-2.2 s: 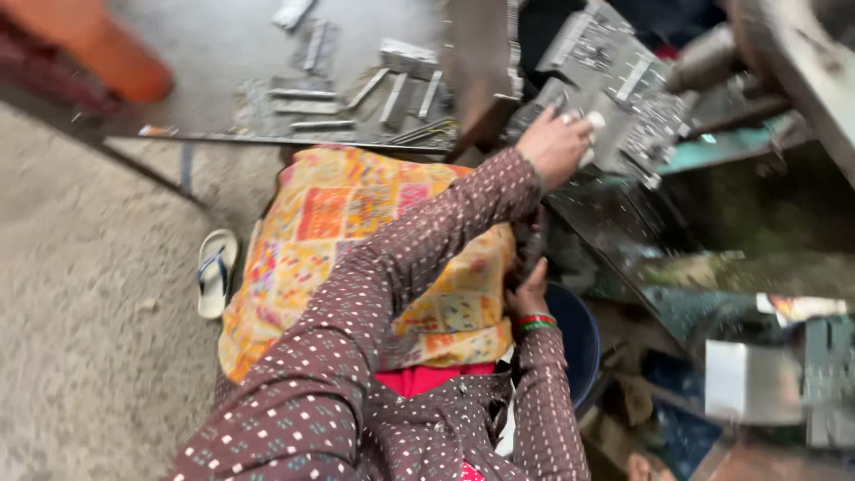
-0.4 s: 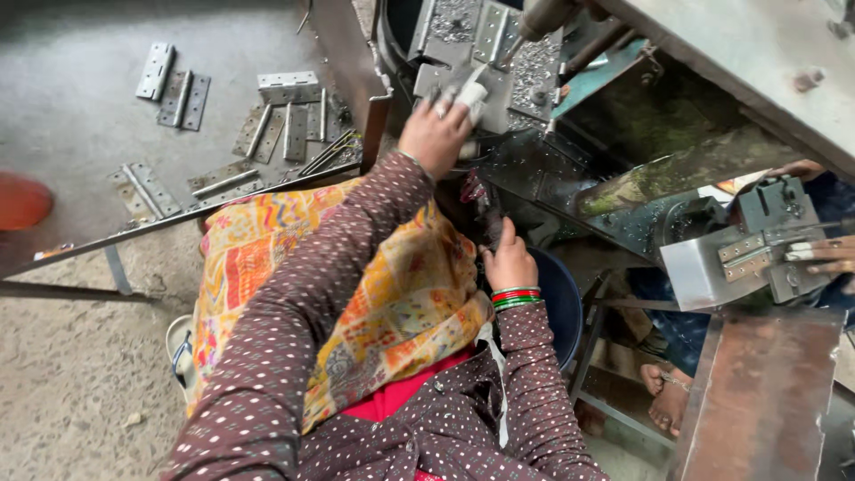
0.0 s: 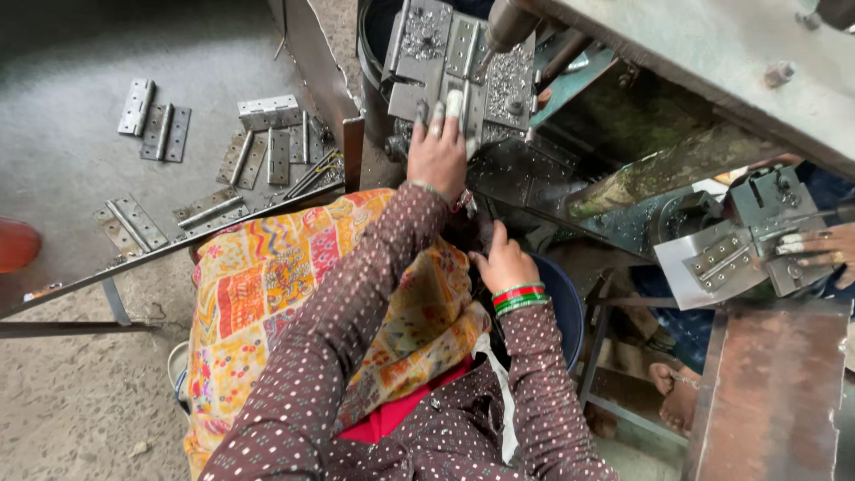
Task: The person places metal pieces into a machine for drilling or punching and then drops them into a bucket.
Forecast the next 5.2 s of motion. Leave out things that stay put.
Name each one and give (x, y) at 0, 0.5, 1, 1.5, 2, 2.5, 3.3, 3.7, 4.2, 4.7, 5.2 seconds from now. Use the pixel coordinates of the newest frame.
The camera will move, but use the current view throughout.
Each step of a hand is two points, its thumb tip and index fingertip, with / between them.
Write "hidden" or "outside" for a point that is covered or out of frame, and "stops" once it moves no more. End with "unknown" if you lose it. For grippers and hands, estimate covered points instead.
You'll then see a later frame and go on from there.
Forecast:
steel butt hinge: (469, 48) (471, 29) (478, 24) hidden hidden hidden hidden hidden hidden hidden hidden
steel butt hinge: (461, 107) (462, 80) (473, 73) (471, 63) (472, 40) (463, 118) (452, 90) (461, 89) (465, 88) (462, 72) (471, 68)
cloth-wrapped machine lever: (481, 224) (464, 236) (467, 236) (465, 238) (463, 232) (481, 222) (480, 224) (477, 224) (476, 233) (474, 227) (477, 235)
left hand: (459, 144)/(453, 127) (455, 123)/(450, 110) (459, 112)/(456, 106) (458, 100)/(455, 97) (460, 90)/(458, 91) (453, 156)/(455, 139) (447, 124)/(441, 99) (457, 124)/(453, 109) (458, 119)/(455, 107) (464, 120)/(461, 116) (460, 120)/(460, 115)
right hand: (473, 256)/(501, 219) (458, 280)/(488, 235) (460, 279)/(490, 234) (456, 285)/(488, 237) (455, 277)/(487, 232) (477, 259)/(501, 218) (479, 257)/(501, 220) (476, 258)/(499, 221) (470, 273)/(501, 232) stops

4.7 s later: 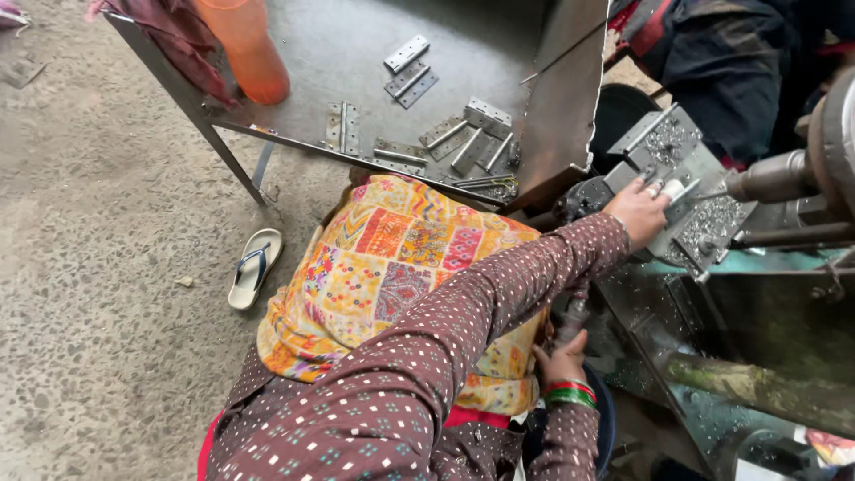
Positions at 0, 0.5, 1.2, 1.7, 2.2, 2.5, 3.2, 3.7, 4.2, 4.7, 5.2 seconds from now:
steel butt hinge: (679, 191) (685, 193) (697, 186) (701, 181) (701, 181) (701, 181) (701, 181) (701, 181) (711, 175) (710, 173) (711, 166)
steel butt hinge: (470, 152) (470, 152) (470, 152) (470, 152) (474, 153) (476, 154) (632, 158) (659, 228) (676, 205) (679, 202) (683, 195)
cloth-wrapped machine lever: (574, 314) (579, 322) (590, 320) (572, 321) (602, 327) (604, 326) (602, 321) (600, 317) (583, 318) (570, 317) (577, 317)
left hand: (650, 226)/(648, 222) (644, 224)/(645, 221) (659, 215)/(653, 216) (615, 222)/(632, 208) (476, 166)/(473, 153) (476, 159)/(477, 149) (600, 164)/(624, 136) (635, 255)/(643, 234) (663, 219)/(664, 207) (657, 224)/(654, 216) (661, 216)/(658, 210)
right hand: (536, 348)/(592, 330) (546, 345)/(599, 331) (556, 350)/(613, 335) (539, 356)/(590, 336) (578, 346)/(620, 338) (579, 346)/(619, 337) (577, 341)/(621, 336) (580, 344)/(621, 331) (556, 342)/(604, 332) (538, 348)/(590, 333) (544, 347)/(597, 331)

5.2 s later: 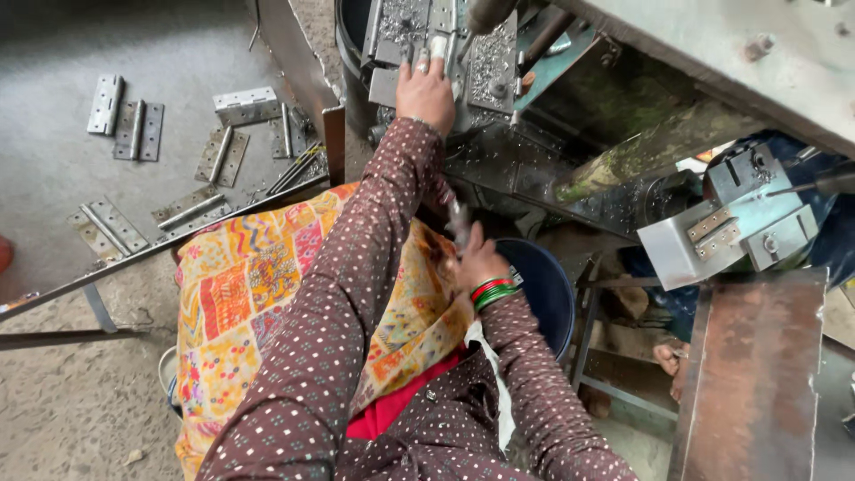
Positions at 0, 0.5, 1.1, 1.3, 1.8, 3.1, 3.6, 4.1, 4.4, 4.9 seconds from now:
steel butt hinge: (450, 56) (454, 42) (454, 30) (453, 24) (418, 92) (440, 78) (450, 72) (455, 64) (460, 58) (468, 31)
cloth-wrapped machine lever: (458, 222) (465, 217) (455, 223) (455, 224) (471, 201) (462, 229) (465, 227) (473, 223) stops
left hand: (446, 90)/(441, 86) (447, 85)/(442, 87) (448, 79)/(442, 82) (446, 80)/(443, 83) (422, 148)/(427, 125) (443, 110)/(436, 94) (448, 109)/(442, 94) (453, 95)/(449, 89) (450, 100)/(446, 94) (454, 93)/(452, 86)
right hand: (453, 266)/(481, 220) (453, 264)/(487, 218) (451, 265)/(478, 219) (448, 271)/(479, 223) (485, 232)/(497, 205) (461, 271)/(484, 225) (464, 267)/(487, 225) (467, 268)/(494, 224) (462, 272)/(494, 222) (463, 268)/(494, 217)

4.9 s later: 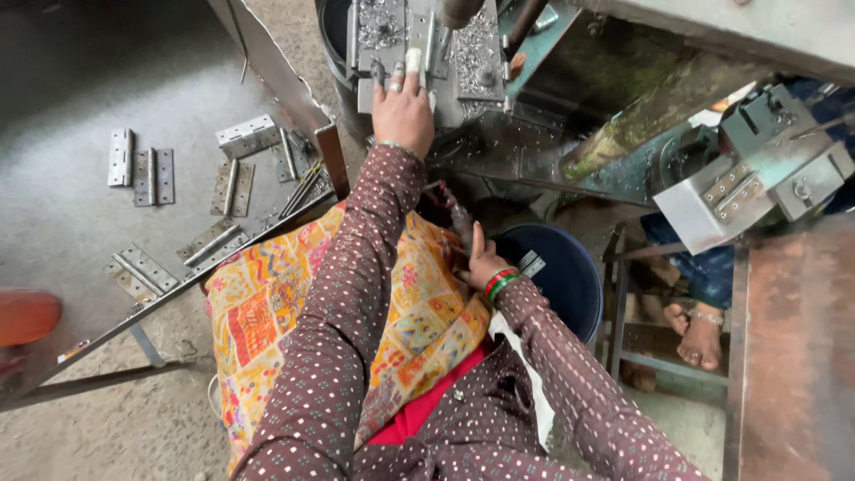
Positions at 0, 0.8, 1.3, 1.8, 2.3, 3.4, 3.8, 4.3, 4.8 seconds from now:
steel butt hinge: (427, 44) (428, 48) (428, 48) (428, 48) (428, 48) (426, 21) (424, 15) hidden hidden
steel butt hinge: (247, 136) (247, 136) (224, 138) (224, 160) (424, 119) (423, 71) (423, 65) (422, 50) (426, 50)
left hand: (420, 105)/(418, 99) (299, 176)/(275, 152) (234, 140)/(203, 125) (227, 162)/(212, 148) (440, 141)/(438, 121) (424, 108)/(422, 102) (420, 102)/(418, 101) stops
right hand: (459, 274)/(483, 220) (464, 258)/(488, 216) (468, 257)/(490, 221) (473, 260)/(494, 225) (469, 242)/(491, 206) (462, 271)/(487, 226) stops

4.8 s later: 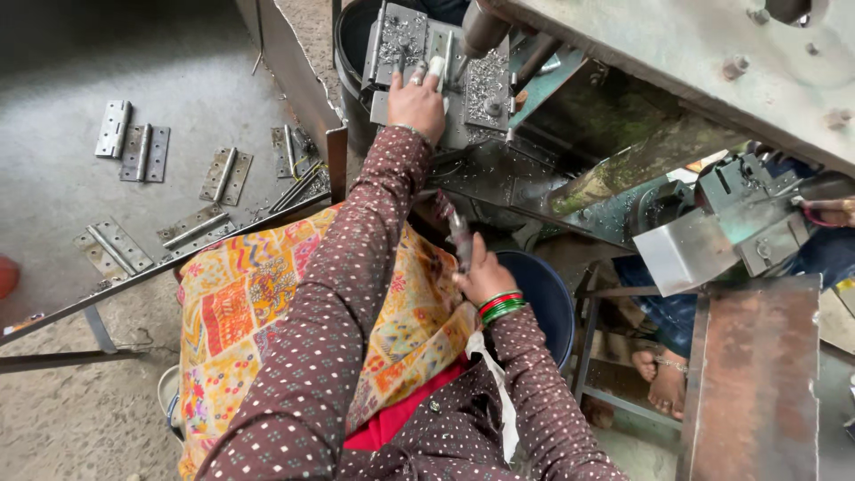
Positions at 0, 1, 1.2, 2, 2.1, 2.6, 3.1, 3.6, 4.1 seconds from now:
steel butt hinge: (445, 59) (411, 104) (421, 118) (436, 98) (435, 97) (438, 93) (439, 81) (438, 67) (453, 57)
left hand: (435, 104)/(433, 108) (420, 130)/(416, 102) (433, 159)/(424, 134) (434, 131)/(429, 122) (435, 133)/(429, 124) (434, 125)/(431, 116) (432, 120)/(428, 118) (431, 112)/(427, 107) (443, 135)/(440, 131)
right hand: (455, 279)/(481, 232) (462, 264)/(483, 227) (467, 262)/(484, 225) (456, 272)/(483, 230) (458, 276)/(479, 234) (454, 280)/(482, 235) (455, 282)/(479, 235) (448, 284)/(475, 232) (448, 291)/(472, 243)

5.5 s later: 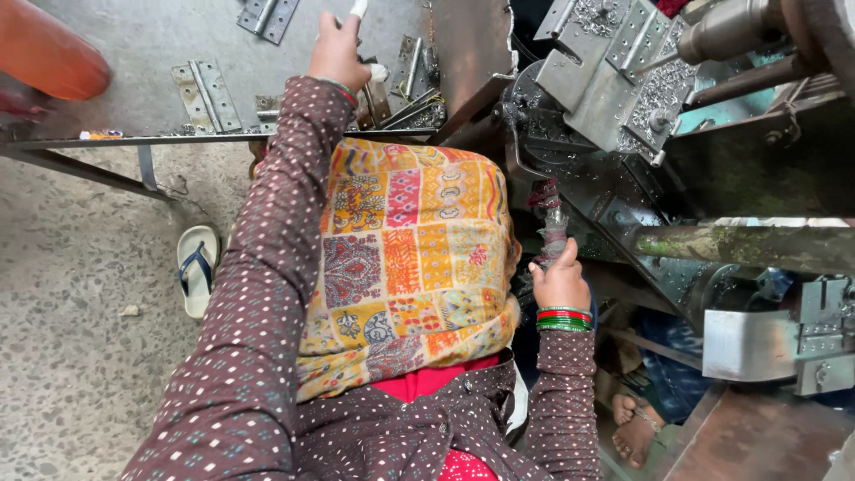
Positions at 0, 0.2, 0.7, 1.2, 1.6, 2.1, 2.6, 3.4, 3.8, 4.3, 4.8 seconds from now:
steel butt hinge: (637, 40) (637, 40) (637, 40) (637, 40) (640, 27) (643, 21) (649, 7) hidden hidden hidden hidden
steel butt hinge: (369, 91) (369, 100) (617, 43) (613, 97) (613, 80) (616, 75) (628, 60) (637, 50) (640, 51) (619, 123) (587, 83)
cloth-wrapped machine lever: (553, 234) (553, 233) (552, 231) (549, 226) (547, 225) (535, 227) (529, 225) (534, 231) (542, 232) (564, 226) (561, 225)
left hand: (367, 69)/(358, 27) (376, 96)/(385, 68) (579, 55)/(594, 33) (584, 131)/(584, 115) (588, 113)/(582, 103) (592, 106)/(584, 100) (595, 98)/(591, 91) (595, 92)/(588, 95) (596, 96)/(587, 97) (585, 143)/(602, 122) (589, 110)/(598, 95)
right hand: (530, 265)/(575, 239) (533, 263)/(579, 239) (529, 260)/(575, 235) (527, 260)/(571, 234) (522, 258)/(567, 232) (511, 267)/(558, 233) (503, 263)/(554, 230) (505, 269)/(551, 238) (517, 268)/(563, 242) (543, 247)/(578, 240) (544, 250)/(581, 236)

